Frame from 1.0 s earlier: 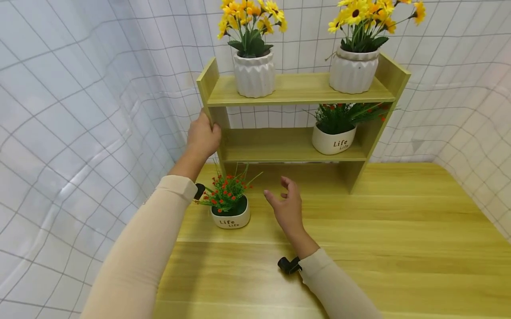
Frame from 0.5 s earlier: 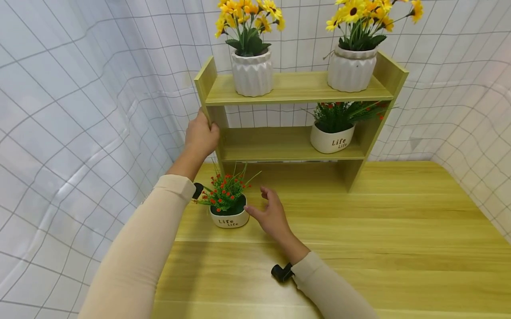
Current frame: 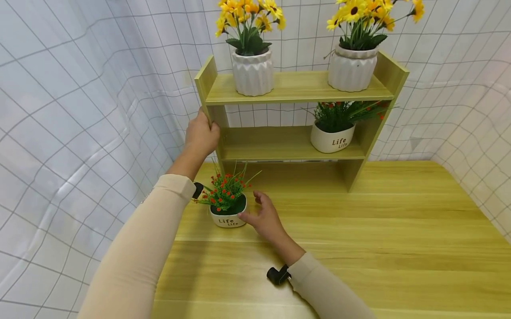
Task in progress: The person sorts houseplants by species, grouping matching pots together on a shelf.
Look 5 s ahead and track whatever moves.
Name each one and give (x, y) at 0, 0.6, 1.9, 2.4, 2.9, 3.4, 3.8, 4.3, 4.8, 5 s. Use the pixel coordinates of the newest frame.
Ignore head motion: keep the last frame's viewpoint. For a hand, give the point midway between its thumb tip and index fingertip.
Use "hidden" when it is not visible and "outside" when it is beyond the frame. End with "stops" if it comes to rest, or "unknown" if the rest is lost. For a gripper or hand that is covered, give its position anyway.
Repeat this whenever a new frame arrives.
white oval "Life" pot with red-orange flowers: (228, 205) (228, 205) (229, 204) (233, 205) (236, 205) (247, 196) (255, 185) (260, 159) (261, 144) (261, 142)
right hand: (239, 201) (234, 205) (231, 206) (235, 205) (238, 205) (250, 197) (257, 186) (263, 161) (265, 146) (263, 144)

